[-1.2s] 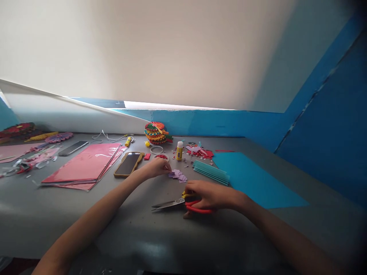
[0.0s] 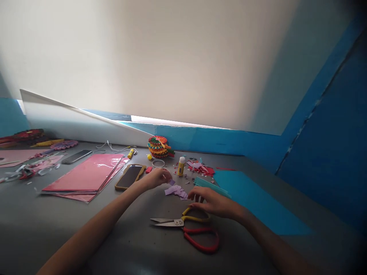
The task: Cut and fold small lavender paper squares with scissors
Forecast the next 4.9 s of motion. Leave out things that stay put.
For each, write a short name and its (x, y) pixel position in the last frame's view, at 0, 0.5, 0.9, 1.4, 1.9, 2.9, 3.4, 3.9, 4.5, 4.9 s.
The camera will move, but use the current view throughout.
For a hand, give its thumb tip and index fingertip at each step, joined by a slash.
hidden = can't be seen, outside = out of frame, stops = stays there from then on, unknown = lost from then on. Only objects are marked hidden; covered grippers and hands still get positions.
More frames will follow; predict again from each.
small lavender paper square: (171, 182) (183, 185) (184, 185) (188, 190) (188, 190) (189, 190) (187, 192) (180, 190) (181, 194) (179, 197)
left hand: (173, 183)/(175, 180) (184, 185)/(185, 187) (183, 187)/(185, 186) (186, 191)/(188, 189) (186, 191)/(189, 192) (187, 192)/(189, 194) (187, 190)/(188, 194) (181, 188)/(181, 195) (181, 193)/(184, 200) (181, 192)/(183, 201)
right hand: (190, 205)/(188, 200) (190, 189)/(182, 187) (191, 186)/(184, 185) (189, 186)/(189, 192) (190, 185)/(190, 190) (190, 186)/(189, 191) (187, 183)/(188, 191) (182, 189)/(181, 191) (188, 201)/(180, 195) (190, 205)/(180, 201)

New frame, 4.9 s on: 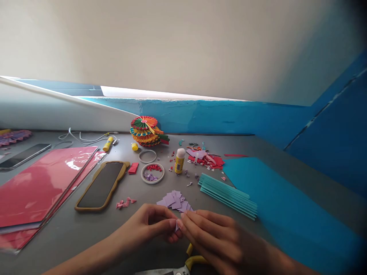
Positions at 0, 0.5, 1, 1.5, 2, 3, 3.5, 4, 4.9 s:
small lavender paper square: (178, 226) (180, 224) (182, 225) (183, 234) (184, 229) (178, 219) (182, 226) (178, 221) (184, 222)
left hand: (181, 221)/(184, 230) (181, 221)/(184, 229) (183, 226)/(181, 225) (187, 235)/(187, 241) (184, 224)/(186, 235) (179, 212)/(182, 223) (183, 222)/(186, 232) (181, 216)/(180, 228) (183, 215)/(186, 228)
right hand: (198, 246)/(180, 233) (200, 249)/(179, 233) (188, 216)/(186, 232) (190, 230)/(187, 239) (194, 228)/(188, 232) (206, 234)/(181, 231) (200, 220)/(185, 229) (200, 239)/(179, 232) (187, 220)/(184, 237)

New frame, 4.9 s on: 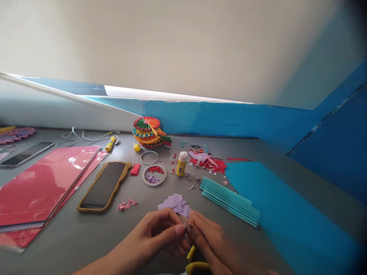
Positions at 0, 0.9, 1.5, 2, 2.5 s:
small lavender paper square: (186, 228) (187, 235) (188, 241) (192, 243) (188, 237)
left hand: (185, 221)/(188, 234) (189, 235)/(188, 247) (191, 240)/(191, 254) stops
right hand: (189, 226)/(186, 242) (188, 222)/(186, 246) (185, 229)/(189, 255) (198, 237)/(196, 251) (191, 231)/(187, 246)

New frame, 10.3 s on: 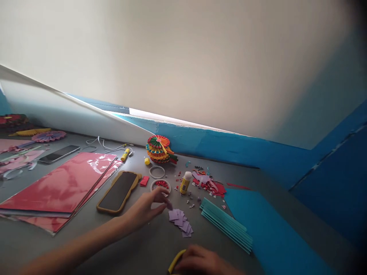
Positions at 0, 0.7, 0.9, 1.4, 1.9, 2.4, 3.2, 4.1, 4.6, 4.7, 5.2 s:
small lavender paper square: (170, 209) (176, 225) (177, 226) (178, 229) (182, 238) (183, 247) (183, 251) (183, 248) (183, 232) stops
left hand: (167, 207)/(172, 198) (178, 233)/(177, 221) (177, 230)/(179, 228) (177, 232)/(183, 236) (179, 241)/(183, 242) (182, 251)/(186, 250) (183, 252)/(189, 253) (186, 254)/(186, 258) (183, 234)/(183, 237) (183, 233)/(183, 235) (182, 232)/(183, 233)

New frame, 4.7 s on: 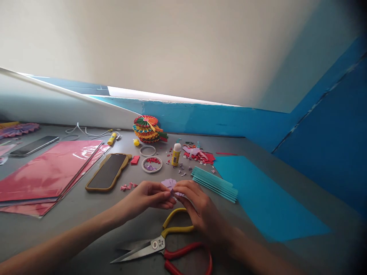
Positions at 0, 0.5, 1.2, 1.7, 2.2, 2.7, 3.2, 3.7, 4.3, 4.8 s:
small lavender paper square: (173, 193) (171, 193) (174, 189) (174, 196) (176, 194) (172, 196) (172, 196) (174, 198) (177, 205) (176, 204)
left hand: (172, 194)/(174, 197) (171, 192)/(174, 195) (171, 189)/(175, 190) (174, 194)/(178, 196) (173, 192)/(174, 195) (175, 201)/(174, 205) (173, 197)/(171, 201) (173, 196)/(174, 205) (176, 206)/(175, 217) (177, 201)/(174, 216)
right hand: (181, 197)/(171, 194) (181, 204)/(170, 195) (184, 194)/(174, 186) (179, 193)/(177, 202) (180, 196)/(175, 195) (186, 202)/(171, 198) (182, 211)/(171, 199) (187, 210)/(174, 203) (178, 206)/(181, 215) (179, 201)/(179, 214)

